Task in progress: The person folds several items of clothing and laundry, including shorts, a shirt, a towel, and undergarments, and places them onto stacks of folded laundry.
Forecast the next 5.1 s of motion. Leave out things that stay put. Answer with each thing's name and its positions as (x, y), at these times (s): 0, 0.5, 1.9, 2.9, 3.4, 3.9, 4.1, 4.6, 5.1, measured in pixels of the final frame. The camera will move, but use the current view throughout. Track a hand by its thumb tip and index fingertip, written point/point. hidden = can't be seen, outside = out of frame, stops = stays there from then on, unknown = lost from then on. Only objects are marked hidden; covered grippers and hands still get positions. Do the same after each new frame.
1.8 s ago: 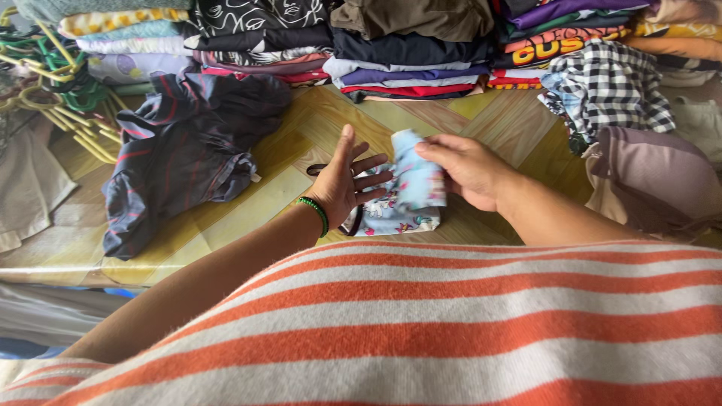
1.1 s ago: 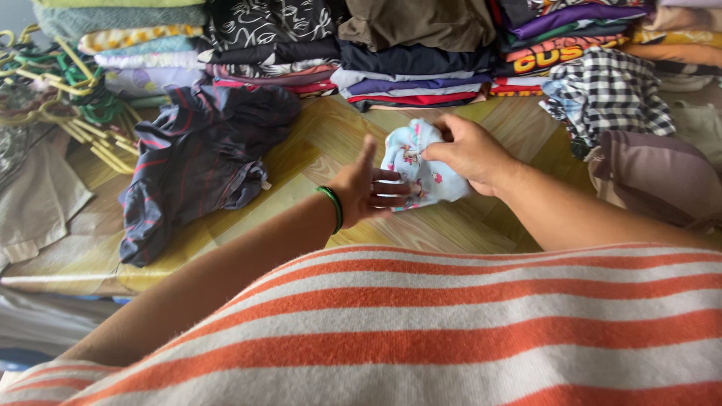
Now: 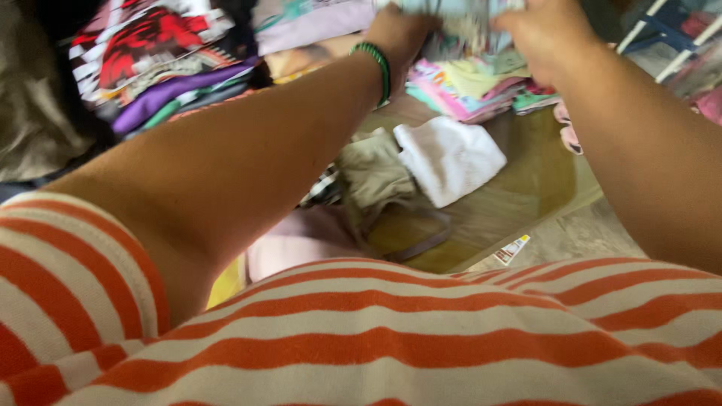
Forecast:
light blue cartoon-print garment: (467, 23) (472, 5) hidden hidden hidden hidden hidden hidden hidden
navy boxer shorts with red stripes: outside outside outside (85, 354) (65, 270) (95, 181) (101, 231) (133, 313) (108, 312)
left hand: (438, 21)/(436, 31) (479, 39)/(475, 31) (14, 323)/(2, 317) outside outside outside outside outside/(17, 290) outside/(6, 320)
right hand: (490, 32)/(481, 11) (480, 39)/(483, 10) (81, 341)/(58, 296) (112, 276)/(110, 262) (48, 134)/(70, 127) (196, 126)/(207, 113) (224, 114)/(227, 108) (99, 248)/(57, 239) (23, 227)/(9, 215)

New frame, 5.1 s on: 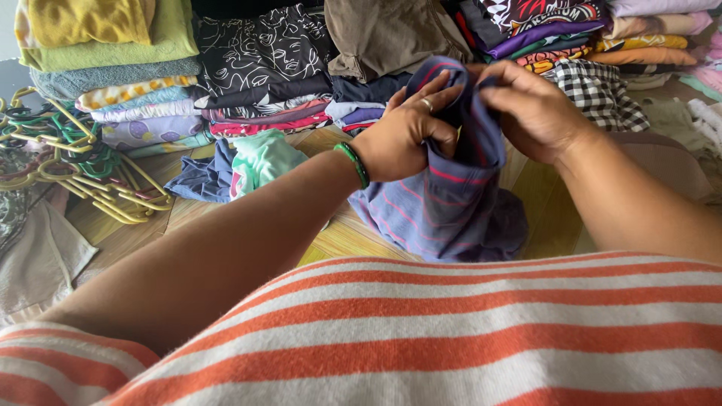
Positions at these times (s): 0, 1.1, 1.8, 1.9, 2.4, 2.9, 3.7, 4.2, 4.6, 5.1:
navy boxer shorts with red stripes: (453, 186) (467, 71) (420, 195) (420, 200) (553, 157) (662, 65) (627, 99) (591, 90) stops
mint green tank top with pink trim: (265, 161) (265, 161) (265, 161) (265, 161) (265, 161) (265, 161) (265, 161) (299, 188) (330, 172) (348, 154)
blue floral underwear: hidden hidden hidden hidden hidden hidden hidden hidden (354, 222) (343, 208)
left hand: (424, 158)/(440, 164) (404, 43)/(400, 38) (396, 187)/(379, 197) (409, 189)/(401, 199) (522, 133)/(531, 145) (618, 72)/(617, 34) (526, 133)/(519, 114) (319, 198)/(293, 158) (376, 190)/(352, 138) (350, 100)/(347, 86)
right hand: (485, 96)/(477, 84) (556, 26)/outside (448, 192)/(467, 169) (445, 196)/(458, 176) (575, 133)/(548, 136) (654, 57)/(650, 38) (578, 97)/(579, 69) (412, 195)/(400, 185) (375, 157)/(365, 149) (371, 179)/(363, 166)

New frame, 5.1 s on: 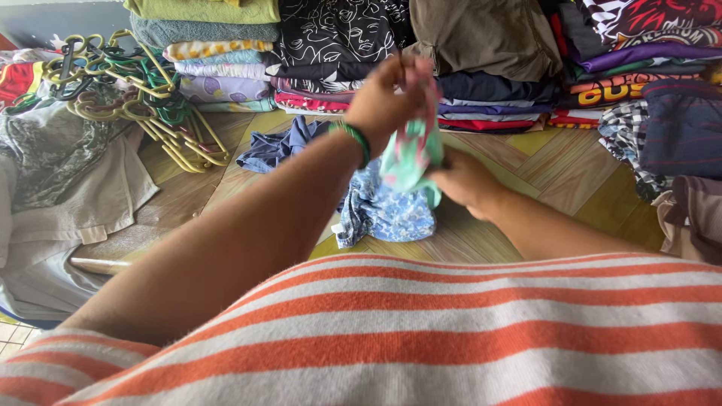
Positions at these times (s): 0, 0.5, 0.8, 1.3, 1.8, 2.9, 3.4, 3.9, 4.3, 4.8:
mint green tank top with pink trim: (413, 147) (518, 180) (428, 199) (392, 196) (472, 70) (447, 195) (434, 203) (437, 209) (440, 211) (441, 204)
blue floral underwear: (386, 209) (386, 209) (300, 163) (269, 174) stops
left hand: (418, 90)/(418, 73) (425, 188)/(427, 169) (339, 194)/(344, 173) (354, 163)/(346, 167) (377, 45)/(362, 39) (321, 201)/(335, 193) (340, 179)/(345, 161) (425, 202)/(432, 170) (385, 209)/(376, 178) (423, 204)/(429, 186)
right hand: (421, 175)/(413, 161) (501, 121)/(494, 115) (500, 191)/(486, 180) (440, 188)/(440, 164) unknown

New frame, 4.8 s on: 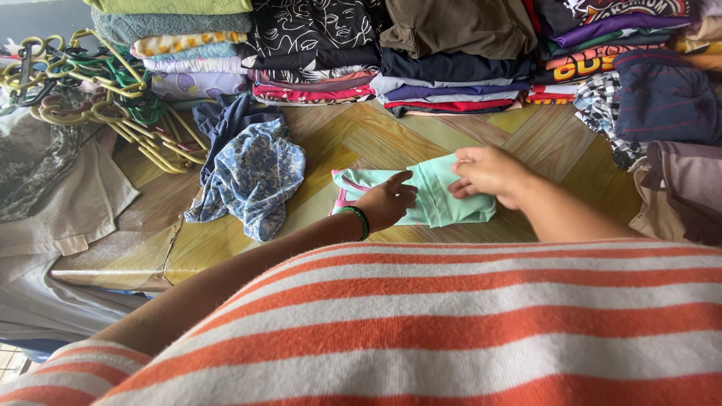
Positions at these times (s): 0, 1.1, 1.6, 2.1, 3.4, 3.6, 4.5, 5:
mint green tank top with pink trim: (426, 194) (424, 186) (560, 162) outside outside outside hidden hidden
left hand: (408, 196)/(412, 177) (399, 190)/(388, 176) (531, 123)/(539, 139) outside/(718, 99) outside outside (407, 189)/(404, 187) (363, 140)/(364, 132)
right hand: (459, 164)/(458, 154) (442, 182)/(440, 182) (542, 187)/(535, 148) outside outside outside (477, 170)/(446, 154) (338, 111)/(334, 95)

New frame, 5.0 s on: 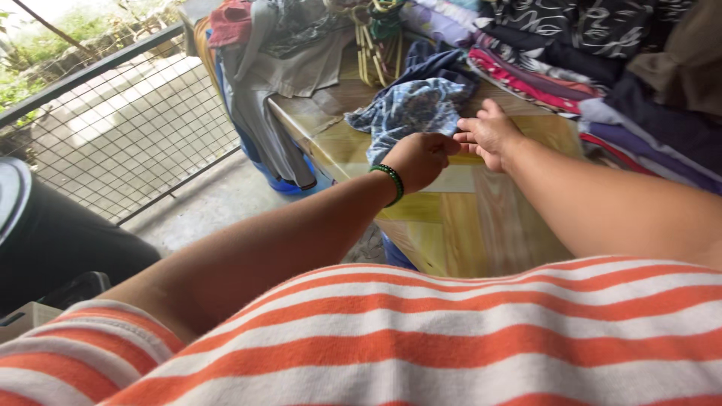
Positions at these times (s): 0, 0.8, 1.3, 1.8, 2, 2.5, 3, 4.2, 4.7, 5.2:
blue floral underwear: (412, 113) (472, 208) (561, 169) (601, 163) (614, 178) (645, 151) (560, 248) (652, 209) outside outside
left hand: (447, 159)/(458, 153) (464, 158)/(478, 150) (552, 59)/(523, 78) outside (553, 75)/(571, 80) (508, 72)/(531, 62) (486, 150)/(517, 133) (663, 171)/(668, 195) outside outside
right hand: (461, 122)/(475, 106) (527, 192)/(536, 150) outside outside outside outside (714, 275)/outside outside/(680, 182) outside unknown

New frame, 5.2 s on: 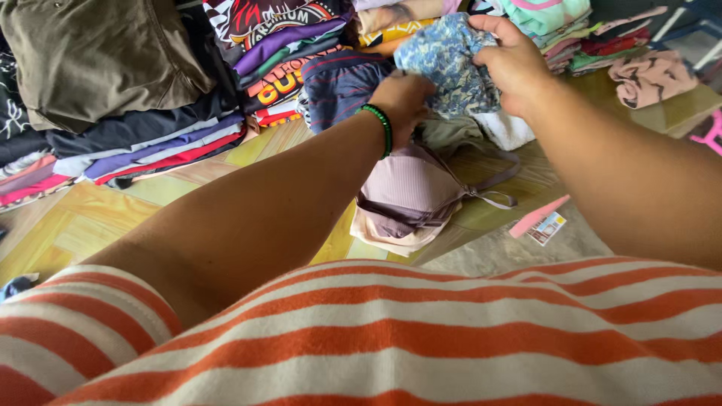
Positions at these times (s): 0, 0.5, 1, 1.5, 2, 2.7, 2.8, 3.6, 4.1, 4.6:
blue floral underwear: (451, 65) (452, 113) hidden hidden hidden hidden hidden hidden hidden hidden
plain slate blue underwear: outside outside outside outside outside outside outside (22, 274) outside (69, 248)
left hand: (430, 85)/(428, 73) (341, 131)/(335, 108) (86, 308)/(80, 283) (89, 308)/(85, 276) (55, 237)/(62, 223) (28, 198)/(60, 186) (34, 201)/(69, 199) (22, 193)/(58, 190) outside (13, 189)/(16, 175)
right hand: (473, 61)/(467, 26) (360, 114)/(358, 88) (196, 234)/(172, 208) (182, 261)/(173, 249) (206, 193)/(198, 185) (106, 211)/(109, 207) (123, 154)/(130, 155) (272, 142)/(294, 141) (250, 143)/(263, 135) (241, 121)/(242, 113)

